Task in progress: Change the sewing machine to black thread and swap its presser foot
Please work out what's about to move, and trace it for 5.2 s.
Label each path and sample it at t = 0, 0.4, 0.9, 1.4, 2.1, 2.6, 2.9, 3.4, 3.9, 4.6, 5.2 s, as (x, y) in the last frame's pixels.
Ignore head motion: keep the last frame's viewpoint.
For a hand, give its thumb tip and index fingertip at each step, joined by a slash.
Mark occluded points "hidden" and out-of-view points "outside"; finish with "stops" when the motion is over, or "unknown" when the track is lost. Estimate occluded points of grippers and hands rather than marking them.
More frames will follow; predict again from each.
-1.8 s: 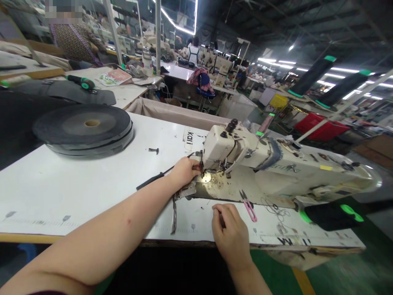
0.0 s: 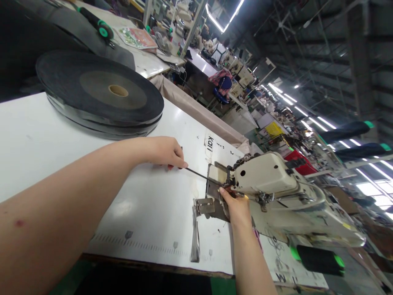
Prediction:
right hand: (221, 187)/(222, 189) (221, 187)/(222, 189) (221, 187)/(222, 187) (221, 187)/(223, 188) (221, 187)/(223, 188) (221, 187)/(223, 188) (221, 187)/(223, 188) (221, 187)/(223, 189) (221, 187)/(224, 189) (229, 197)/(232, 199) (211, 173)/(212, 172)

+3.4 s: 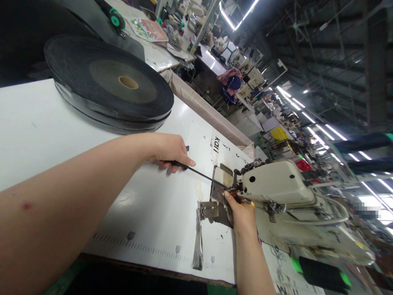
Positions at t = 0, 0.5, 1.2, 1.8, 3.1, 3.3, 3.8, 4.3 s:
black-handled screwdriver: (189, 167) (193, 169) (197, 168) (198, 169) (197, 169) (197, 169) (198, 168) hidden
left hand: (198, 168)/(183, 169) (194, 169)/(181, 167) (195, 166)/(185, 164) (195, 168)/(186, 165) (194, 166)/(179, 162) stops
right hand: (226, 191)/(227, 193) (226, 191)/(228, 193) (235, 202)/(237, 204) (218, 177)/(219, 175) (216, 178)/(217, 177) (217, 178)/(218, 177) (218, 179)/(218, 176) (217, 198)/(208, 188)

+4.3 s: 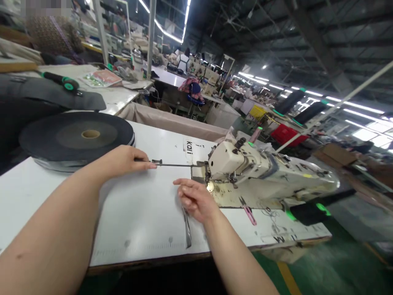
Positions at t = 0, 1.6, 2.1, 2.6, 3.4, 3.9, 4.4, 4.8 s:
black-handled screwdriver: hidden (110, 182) (114, 186) (118, 191) stops
right hand: (181, 187)/(177, 184) (174, 235)/(180, 211) (266, 240)/(259, 231) (274, 234)/(268, 227) (265, 231)/(261, 223) stops

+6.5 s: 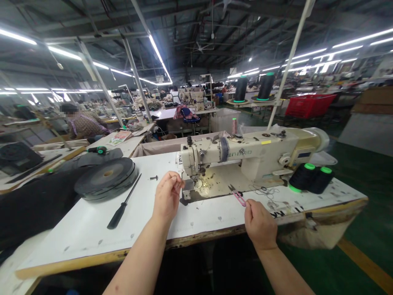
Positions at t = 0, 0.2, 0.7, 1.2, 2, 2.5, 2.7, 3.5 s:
left hand: (178, 176)/(180, 181) (178, 172)/(181, 175) (173, 174)/(176, 178) (156, 193)/(156, 200) (134, 230)/(133, 239) (117, 243)/(116, 255) (125, 240)/(124, 254) (130, 247)/(129, 263)

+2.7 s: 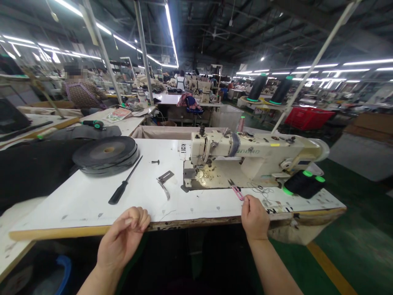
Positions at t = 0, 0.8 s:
left hand: (132, 216)/(131, 228) (136, 223)/(135, 237)

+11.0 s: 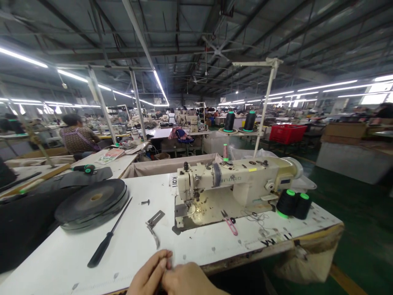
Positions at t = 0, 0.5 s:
left hand: (165, 260)/(170, 254) (177, 231)/(183, 236)
right hand: (167, 286)/(167, 285) (194, 245)/(187, 247)

